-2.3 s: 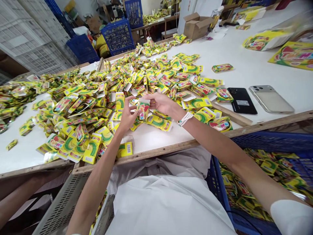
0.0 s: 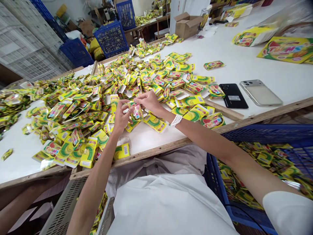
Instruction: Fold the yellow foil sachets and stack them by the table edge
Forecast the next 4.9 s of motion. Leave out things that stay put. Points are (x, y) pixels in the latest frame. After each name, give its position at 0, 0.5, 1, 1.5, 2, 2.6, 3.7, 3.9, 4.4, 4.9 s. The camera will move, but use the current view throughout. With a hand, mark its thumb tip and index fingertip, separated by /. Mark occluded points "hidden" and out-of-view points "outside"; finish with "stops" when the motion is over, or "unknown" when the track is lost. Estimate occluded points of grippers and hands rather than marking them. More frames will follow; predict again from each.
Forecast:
small yellow crayon box: (136, 112) (137, 114) (138, 114) (137, 114) (138, 114) (137, 115) (137, 108) (137, 108) (135, 109) (132, 107)
left hand: (136, 106)/(129, 103) (137, 108)/(134, 103) (137, 108)/(134, 103) (136, 107)/(133, 103) (137, 108)/(134, 104) (137, 106)/(134, 104) (142, 115)/(136, 100) (142, 114)/(135, 101) (141, 115)/(134, 102) (141, 110)/(130, 100)
right hand: (132, 100)/(133, 102) (137, 102)/(135, 105) (139, 103)/(134, 105) (135, 103)/(132, 103) (137, 103)/(133, 104) (136, 104)/(134, 103) (136, 98)/(137, 98) (136, 98)/(136, 98) (135, 102)/(136, 106) (132, 101)/(132, 104)

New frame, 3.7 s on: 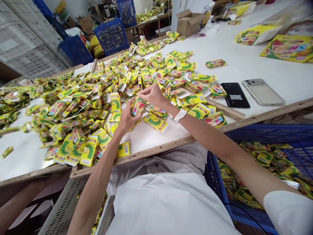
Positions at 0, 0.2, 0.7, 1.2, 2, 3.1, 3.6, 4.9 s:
small yellow crayon box: (138, 106) (138, 107) (135, 108) (133, 105) (136, 111) (159, 19) hidden hidden
small yellow crayon box: (115, 102) (115, 102) (115, 102) (115, 102) (115, 102) (115, 102) (120, 102) (130, 101)
left hand: (142, 113)/(137, 99) (143, 113)/(136, 100) (142, 114)/(134, 101) (141, 109)/(131, 99) (133, 101)/(131, 100) (119, 109)/(116, 100) (123, 110)/(119, 108) (130, 104)/(120, 97)
right hand: (137, 97)/(137, 96) (137, 96)/(137, 96) (136, 101)/(137, 105) (133, 100)/(132, 102) (133, 102)/(132, 100) (163, 61)/(163, 38) (142, 96)/(138, 88) (133, 103)/(128, 94)

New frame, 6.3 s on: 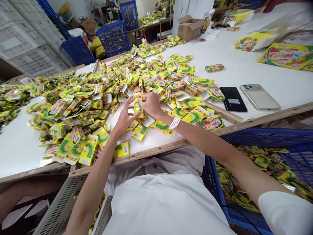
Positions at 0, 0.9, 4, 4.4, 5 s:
small yellow crayon box: (138, 105) (130, 104) (134, 115) (133, 115) (130, 114)
left hand: (141, 112)/(134, 96) (130, 101)/(121, 91) (134, 102)/(132, 106) unknown
right hand: (138, 99)/(139, 104) (136, 100)/(131, 92) (132, 104)/(130, 104) (132, 105)/(130, 104) (128, 106)/(127, 103)

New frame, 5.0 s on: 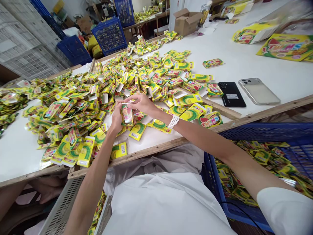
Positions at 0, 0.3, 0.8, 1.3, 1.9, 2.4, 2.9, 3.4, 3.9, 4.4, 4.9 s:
small yellow crayon box: (127, 114) (128, 115) (128, 116) (128, 116) (130, 111) (133, 110) stops
left hand: (124, 101)/(125, 105) (126, 102)/(126, 105) (128, 101)/(124, 106) (129, 101)/(126, 106) (132, 104)/(127, 99) (131, 104)/(123, 103) (127, 102)/(127, 101) (127, 102)/(126, 103) (127, 103)/(124, 108) (130, 105)/(125, 107) (129, 104)/(125, 104)
right hand: (124, 106)/(123, 103) (129, 103)/(127, 103) (126, 109)/(127, 105) (125, 108)/(127, 105) (130, 100)/(129, 99) (129, 102)/(126, 100) (128, 101)/(127, 101) (130, 101)/(127, 102) (130, 101)/(126, 101) (128, 105)/(128, 103) (129, 103)/(127, 101)

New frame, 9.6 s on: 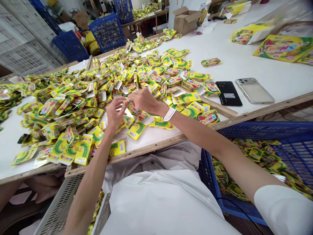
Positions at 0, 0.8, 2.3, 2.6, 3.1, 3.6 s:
left hand: (129, 101)/(126, 101) (141, 113)/(134, 99) (127, 101)/(124, 102) stops

